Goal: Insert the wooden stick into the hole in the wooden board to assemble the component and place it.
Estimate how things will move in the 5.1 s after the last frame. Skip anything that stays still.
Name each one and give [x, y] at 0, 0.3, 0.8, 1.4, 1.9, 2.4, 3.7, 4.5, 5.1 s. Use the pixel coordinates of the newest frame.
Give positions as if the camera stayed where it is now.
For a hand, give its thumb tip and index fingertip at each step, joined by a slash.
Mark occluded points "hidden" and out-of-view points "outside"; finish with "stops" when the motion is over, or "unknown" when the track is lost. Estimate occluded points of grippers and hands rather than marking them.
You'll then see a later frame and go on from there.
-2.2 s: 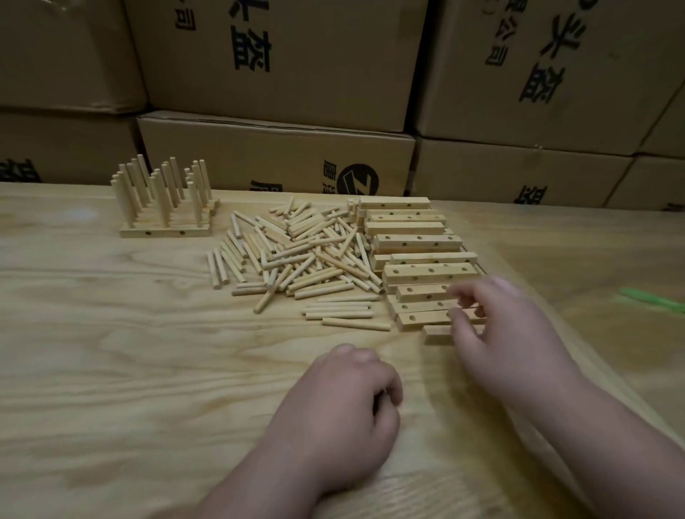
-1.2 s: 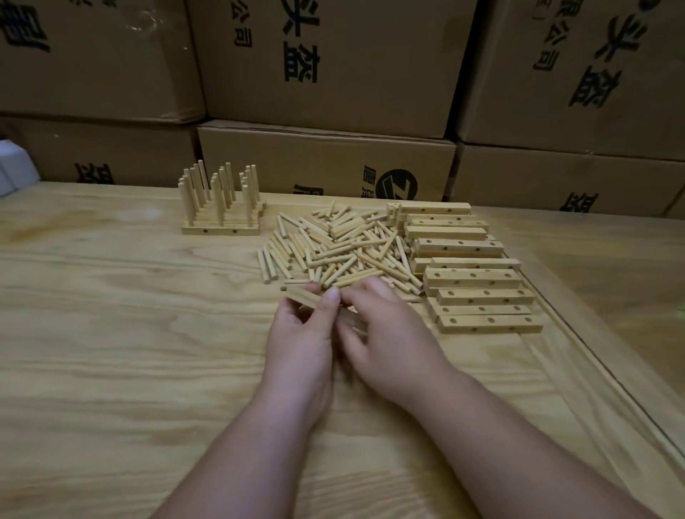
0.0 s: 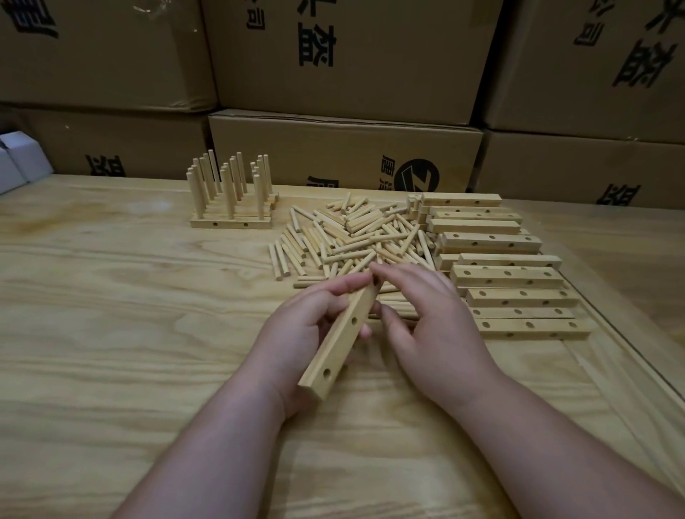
wooden bar with holes: [342, 334] [375, 251] [321, 291] [307, 312] [323, 332] [335, 337] [331, 347] [322, 322] [315, 319]
round wooden stick: hidden hidden hidden [392, 314] [401, 291] [378, 286] [392, 299] [361, 250] [339, 242]
round wooden stick: [413, 322] [413, 322] [413, 322] [413, 322] [413, 322] [413, 322] [413, 322] [413, 322] [389, 320]
left hand: [343, 304]/[376, 281] [329, 283]/[363, 266] [311, 264]/[331, 264] [292, 266]/[321, 264] [312, 268]/[341, 276] [325, 263]/[352, 274] [351, 270]/[358, 281] [311, 261]/[343, 275] [296, 260]/[335, 271]
right hand: [382, 306]/[371, 264] [373, 310]/[383, 303] [384, 299]/[378, 310] [386, 313]/[381, 300] [396, 290]/[389, 281] [384, 294]/[375, 280] [377, 302]/[375, 291] [408, 281]/[396, 274] [394, 309]/[391, 309]

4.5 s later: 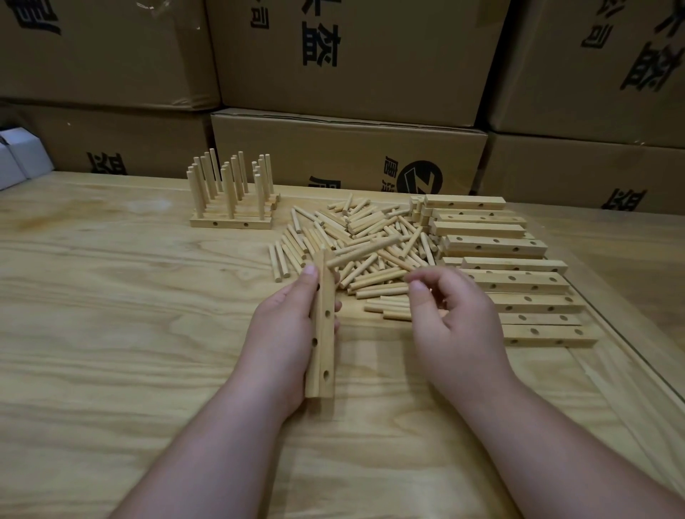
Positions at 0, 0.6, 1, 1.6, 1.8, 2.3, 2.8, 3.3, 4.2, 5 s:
wooden bar with holes: [322, 324] [315, 322] [319, 324] [321, 324] [330, 327] [330, 328] [329, 325] [338, 300] [320, 293] [311, 291]
round wooden stick: [363, 251] [341, 244] [361, 255] [372, 267] [388, 274] [387, 275] [388, 274] [393, 258] [362, 233] [336, 223]
round wooden stick: [399, 317] [390, 324] [363, 321] [368, 327] [373, 329] [372, 329] [374, 328] [371, 307] [367, 283] [348, 269]
left hand: [311, 262]/[343, 278] [296, 261]/[335, 273] [305, 260]/[337, 285] [316, 260]/[338, 284] [330, 263]/[346, 294] [331, 264]/[347, 288] [316, 262]/[347, 285] [333, 270]/[353, 289] [303, 263]/[336, 273] [293, 262]/[328, 268]
right hand: [411, 285]/[398, 277] [395, 313]/[392, 313] [360, 329]/[346, 315] [354, 330]/[345, 319] [352, 336]/[361, 331] [355, 331]/[352, 328] [359, 327]/[353, 327] [362, 310]/[362, 298] [424, 271]/[406, 253] [399, 304]/[392, 302]

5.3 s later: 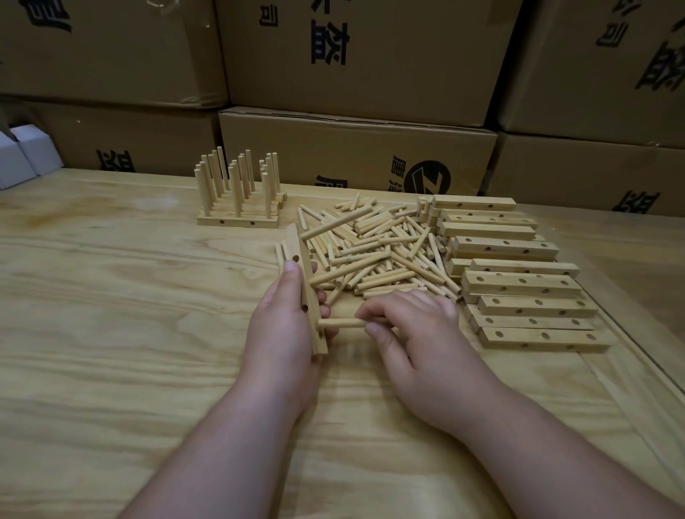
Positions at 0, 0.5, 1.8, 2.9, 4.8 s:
wooden bar with holes: [307, 289] [304, 286] [320, 272] [333, 271] hidden
round wooden stick: [336, 223] [340, 224] [373, 230] [391, 236] hidden
round wooden stick: [349, 268] [352, 271] [374, 288] [385, 295] hidden
round wooden stick: [353, 322] [351, 328] [347, 345] [349, 350] hidden
left hand: [290, 258]/[323, 262] [290, 255]/[319, 257] [316, 260]/[341, 265] [321, 261]/[354, 264] unknown
right hand: [371, 327]/[355, 320] [368, 329]/[355, 322] [350, 345]/[346, 357] [348, 353]/[343, 357] unknown

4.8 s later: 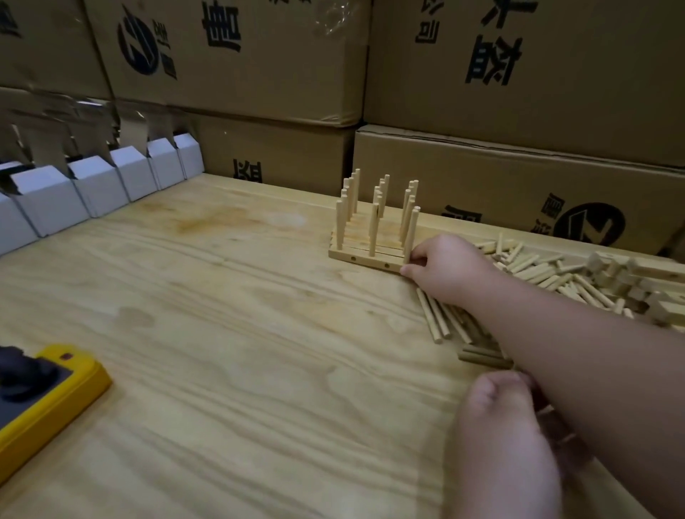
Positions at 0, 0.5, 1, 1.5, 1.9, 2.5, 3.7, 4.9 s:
wooden bar with holes: outside outside outside outside outside outside [598, 496] [634, 500]
round wooden stick: [620, 425] [620, 425] [620, 425] [620, 425] [620, 425] [620, 425] [621, 398] outside

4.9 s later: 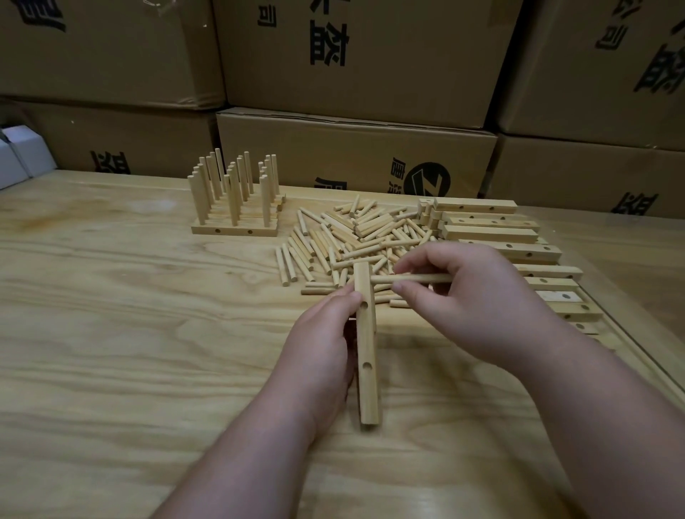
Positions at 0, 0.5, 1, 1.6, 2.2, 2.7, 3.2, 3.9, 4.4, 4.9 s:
wooden bar with holes: [366, 341] [328, 323] [332, 322] [335, 320] [337, 317] [340, 317] [322, 319] [323, 319] [322, 317] [319, 314]
round wooden stick: [411, 278] [333, 243] [343, 242] [359, 244] [376, 250] [384, 252] [319, 238] [323, 238] [325, 237] [340, 240]
round wooden stick: [400, 304] [411, 305] [414, 337] [384, 304] [378, 305] [385, 305] [337, 277] [340, 277] [343, 277] [358, 283]
round wooden stick: hidden [390, 298] [390, 298] [390, 298] [390, 298] [390, 298] [390, 298] [398, 307] [377, 323] [376, 335]
left hand: [359, 289]/[369, 279] [315, 278]/[345, 267] [321, 273]/[354, 278] [323, 269]/[354, 275] [327, 265]/[351, 269] [333, 266]/[353, 268] [301, 274]/[333, 278] [302, 275]/[336, 278] [298, 272]/[331, 269] [296, 264]/[335, 280]
right hand: [391, 282]/[391, 267] [420, 299]/[410, 292] [401, 317]/[409, 312] [380, 305]/[383, 304] [371, 310]/[359, 307] [361, 314]/[364, 297] [404, 287]/[387, 271] [408, 308]/[400, 296] [379, 327]/[373, 325] [364, 347]/[363, 340]

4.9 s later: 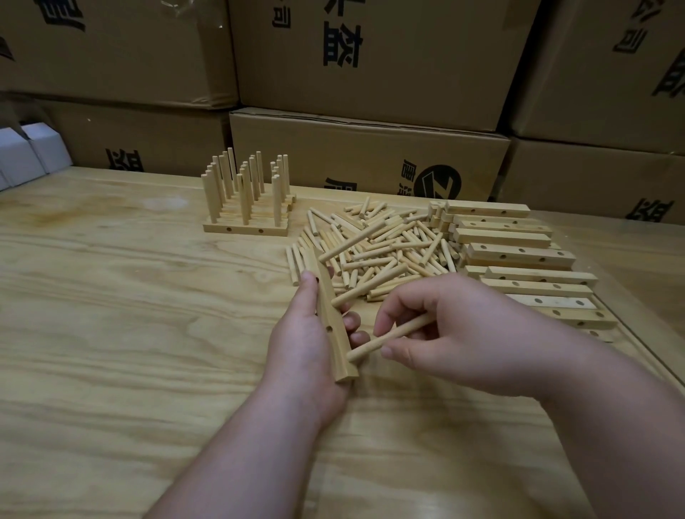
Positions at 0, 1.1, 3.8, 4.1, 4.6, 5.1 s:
wooden bar with holes: [330, 315] [318, 311] [242, 236] stops
wooden bar with holes: [599, 337] [599, 337] [599, 337] [599, 337] [538, 351] [410, 331]
round wooden stick: [352, 241] [316, 233] [209, 205] stops
round wooden stick: [369, 285] [348, 272] [242, 206] stops
round wooden stick: [390, 337] [385, 315] [275, 207] stops
left hand: [308, 264]/[347, 281] [289, 270]/[320, 262] [360, 275]/[361, 264] [343, 283]/[343, 251] [334, 277]/[349, 263] [296, 275]/[310, 257]
right hand: [376, 349]/[375, 342] [364, 337]/[396, 308] [371, 211]/[380, 241] [518, 245]/[519, 276] [510, 350]/[510, 344] [403, 324]/[401, 317]

